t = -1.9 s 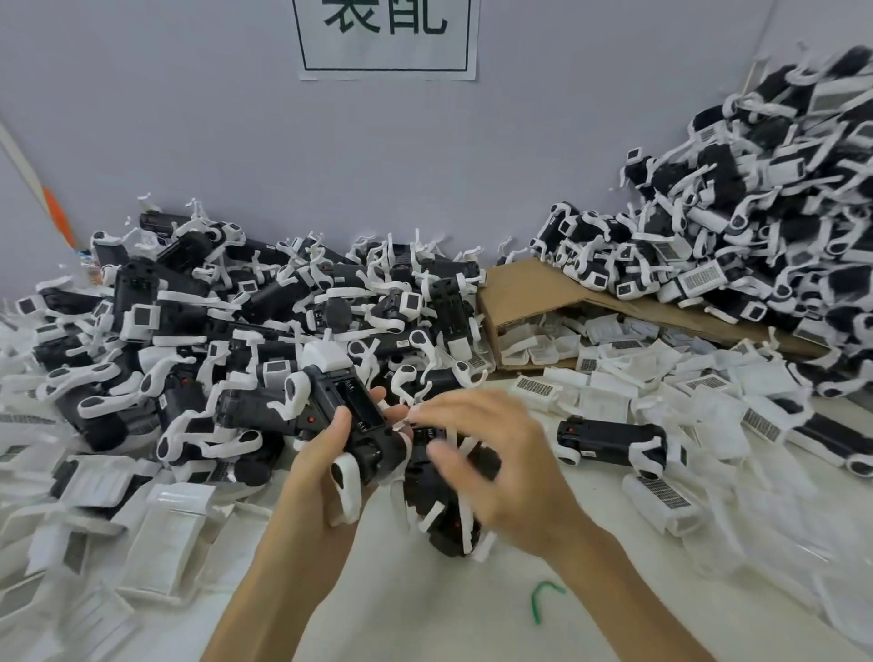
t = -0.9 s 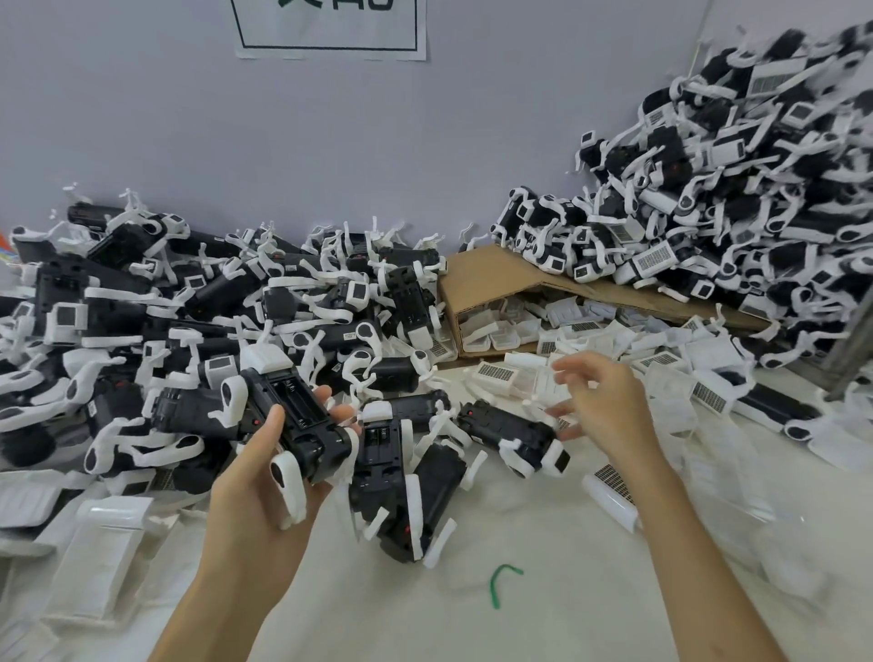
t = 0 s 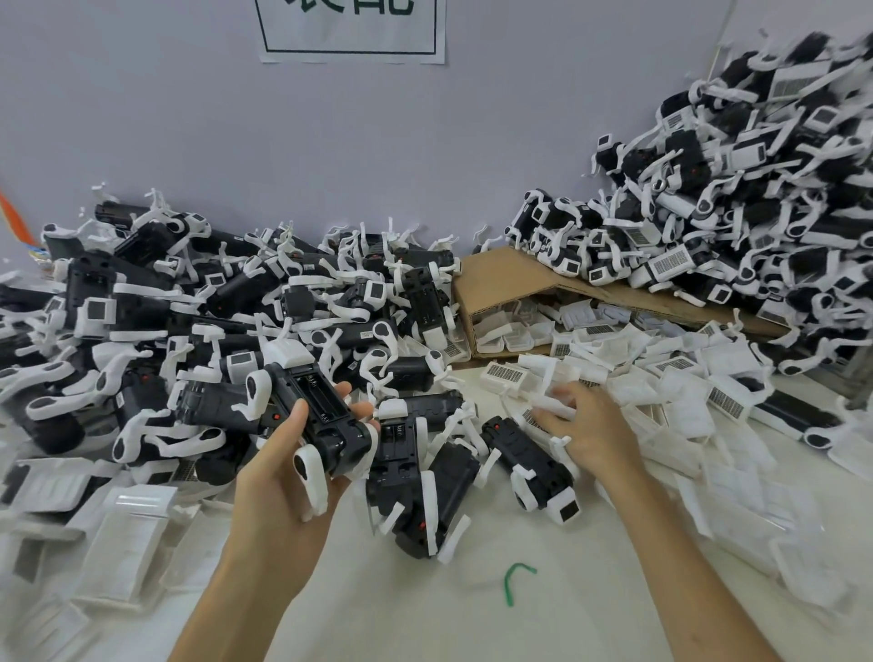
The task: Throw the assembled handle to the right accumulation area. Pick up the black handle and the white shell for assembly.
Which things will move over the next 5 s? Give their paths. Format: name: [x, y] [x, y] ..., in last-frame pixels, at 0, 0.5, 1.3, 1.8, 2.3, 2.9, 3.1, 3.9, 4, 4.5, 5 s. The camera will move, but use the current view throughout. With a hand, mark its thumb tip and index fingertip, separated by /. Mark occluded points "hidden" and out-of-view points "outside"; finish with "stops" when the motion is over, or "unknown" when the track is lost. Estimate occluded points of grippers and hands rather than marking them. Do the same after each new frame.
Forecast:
black handle with white legs: [322, 415] [323, 416] [327, 401] [362, 410] [376, 416] [372, 414] [370, 414] [400, 382] [392, 400] [380, 413] [408, 381]
white shell with barcode: [552, 403] [570, 398] [562, 354] [450, 383] [402, 400] [394, 406] [392, 409] [408, 401] [403, 419] [394, 430] [388, 408]
left hand: [306, 401]/[355, 390] [307, 405]/[353, 393] [323, 408]/[361, 386] [360, 409]/[385, 418] [371, 425]/[396, 399] [368, 426]/[399, 402] [372, 419]/[399, 406] [361, 407]/[408, 387] [374, 410]/[406, 392] [381, 430]/[395, 412] [392, 432]/[373, 375]
right hand: [532, 406]/[550, 389] [562, 401]/[566, 422] [566, 364]/[569, 328] [467, 391]/[428, 337] [411, 398]/[402, 380] [416, 399]/[393, 391] [409, 402]/[388, 393] [394, 427]/[420, 360] [383, 437]/[407, 370] [385, 430]/[389, 387] [409, 416]/[455, 331]

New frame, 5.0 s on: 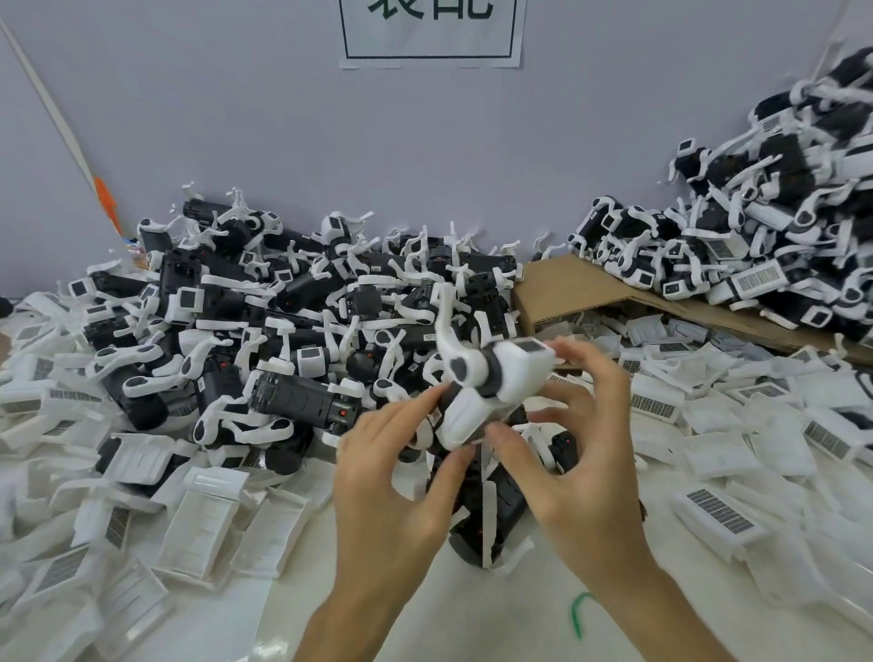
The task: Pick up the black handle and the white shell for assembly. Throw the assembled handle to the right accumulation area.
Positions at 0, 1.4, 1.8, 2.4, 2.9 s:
black handle with white legs: [491, 516] hidden hidden [530, 466] [566, 395]
black handle with white legs: hidden hidden [474, 441] [471, 430] [448, 425]

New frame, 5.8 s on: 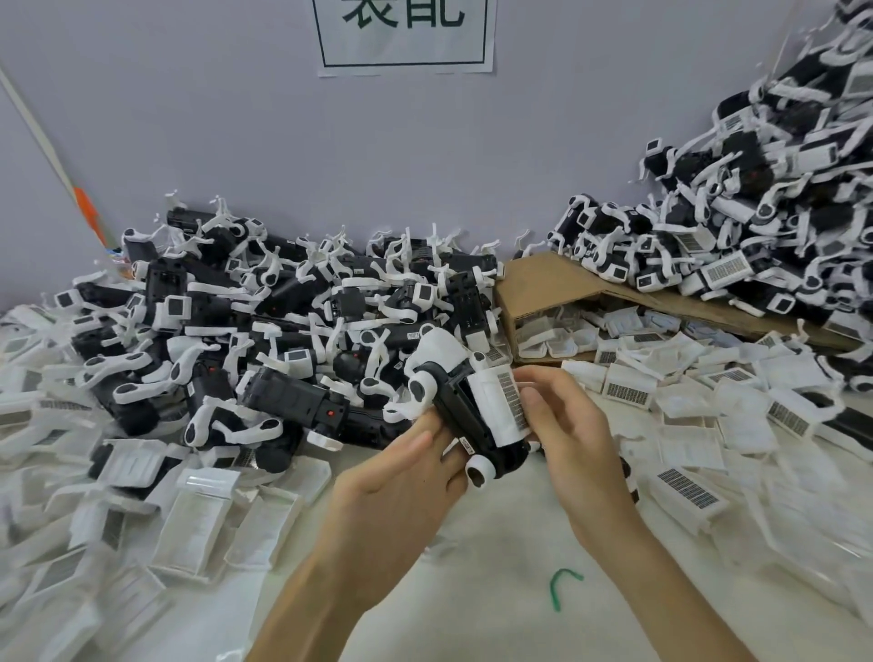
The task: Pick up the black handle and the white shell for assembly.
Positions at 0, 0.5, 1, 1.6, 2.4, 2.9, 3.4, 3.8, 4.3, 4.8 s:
black handle with white legs: [467, 407] [477, 415] [478, 418] [457, 428] [474, 417] [473, 421] [466, 422] [467, 429] [457, 427] [455, 439]
white shell with barcode: [499, 403] [496, 415] [490, 419] [469, 432] [488, 423] [484, 425] [473, 432] [470, 443] [433, 451] [425, 462]
right hand: [522, 387]/[504, 375] [514, 394]/[498, 380] [504, 396]/[497, 385] [476, 423]/[482, 399] [500, 405]/[483, 396] [498, 413]/[488, 397] [481, 410]/[452, 412] [468, 430]/[455, 420] [455, 443]/[470, 373] [448, 456]/[464, 403]

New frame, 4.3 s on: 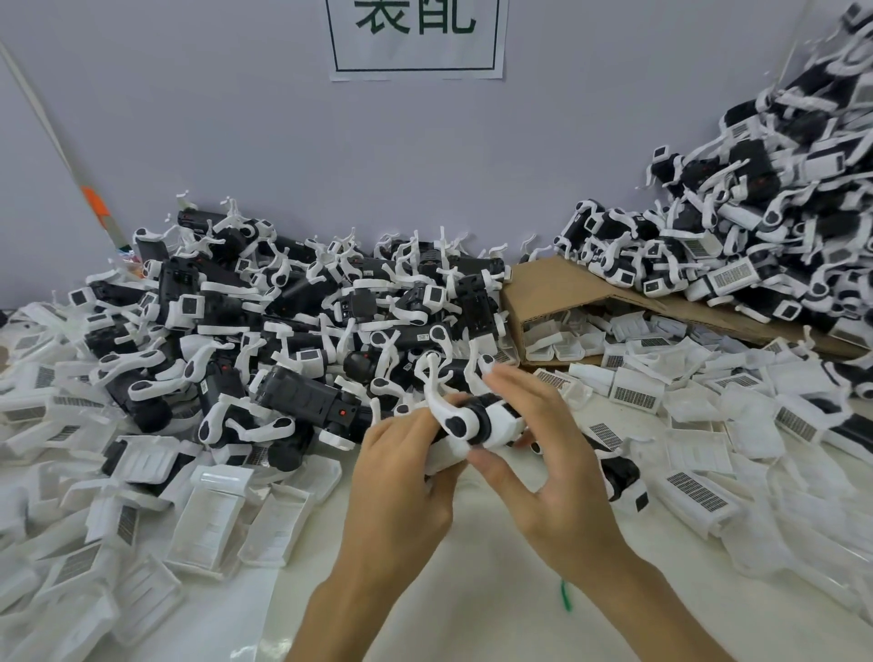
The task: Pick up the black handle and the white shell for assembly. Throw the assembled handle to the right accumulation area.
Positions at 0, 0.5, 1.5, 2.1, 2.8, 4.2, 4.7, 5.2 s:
black handle with white legs: [471, 427] [468, 439] [610, 329] [589, 217] stops
white shell with barcode: [447, 450] [440, 461] [614, 317] hidden hidden hidden hidden hidden
black handle with white legs: [611, 472] [611, 472] [611, 472] [611, 472] [548, 462] [449, 384] [442, 374] [380, 396]
black handle with white legs: hidden hidden [415, 445] [395, 431] [415, 450] hidden [439, 471] [439, 471]
left hand: [457, 454]/[471, 403] [464, 458]/[461, 447] [435, 437]/[444, 443] [398, 459]/[429, 476] [427, 441]/[439, 438] [470, 455]/[450, 428] [350, 377]/[441, 377] [371, 386]/[429, 392]
right hand: [470, 442]/[486, 373] [464, 455]/[479, 403] [646, 351]/[638, 337] [568, 267]/[560, 238] [501, 454]/[500, 433] [530, 403]/[521, 381] [466, 461]/[467, 448] [504, 445]/[503, 434]

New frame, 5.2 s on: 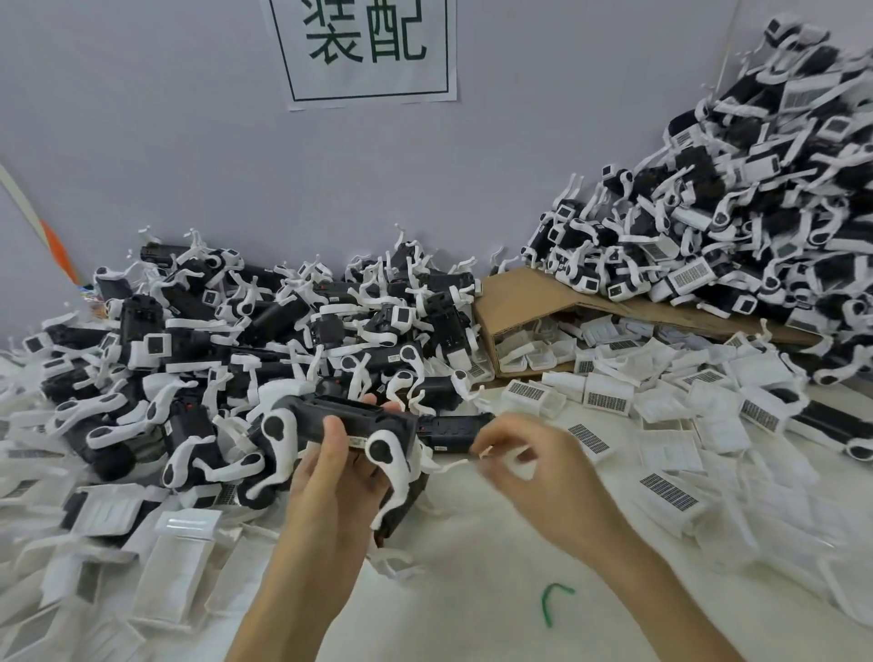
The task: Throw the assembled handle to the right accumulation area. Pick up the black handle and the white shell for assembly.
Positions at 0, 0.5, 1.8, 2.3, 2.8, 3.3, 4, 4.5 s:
black handle with white legs: [348, 423] [356, 427] [421, 452] [435, 452] [437, 449] [437, 456] [425, 463] [457, 476]
white shell with barcode: [588, 441] [581, 453] [439, 438] [449, 451] [443, 458] [441, 467] [425, 476] [448, 511]
left hand: [335, 416]/[397, 415] [336, 421]/[391, 409] [430, 453]/[451, 449] [426, 448]/[453, 464] [436, 460]/[451, 437] [443, 461]/[455, 436] [450, 474]/[451, 448] [498, 516]/[483, 451]
right hand: [476, 462]/[473, 452] [573, 462]/[563, 445] [471, 442]/[456, 439] [452, 460]/[443, 420] [435, 474]/[432, 418] [429, 479]/[441, 432] [457, 467]/[459, 416] [436, 480]/[446, 443]

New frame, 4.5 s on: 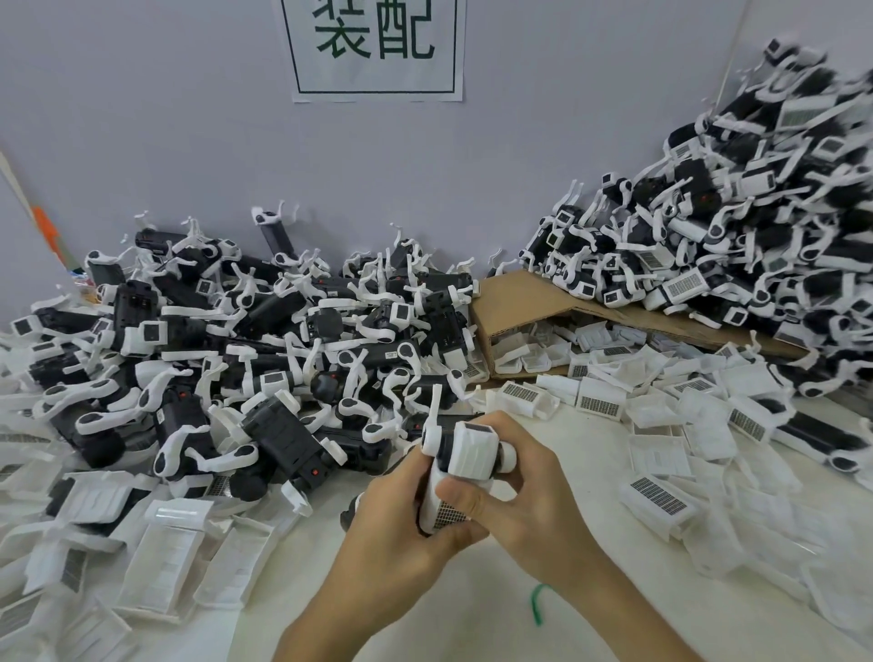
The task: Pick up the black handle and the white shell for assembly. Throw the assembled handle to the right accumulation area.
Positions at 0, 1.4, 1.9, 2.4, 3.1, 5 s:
black handle with white legs: [457, 471] [537, 474] [600, 269] [646, 121] stops
white shell with barcode: [447, 505] [544, 463] [601, 260] [642, 115] stops
black handle with white legs: [355, 512] [398, 478] [404, 477] [408, 476] [437, 441] [439, 458]
left hand: [493, 513]/[480, 448] [382, 441]/[402, 436] unknown
right hand: [434, 475]/[445, 439] [561, 490]/[536, 467] unknown

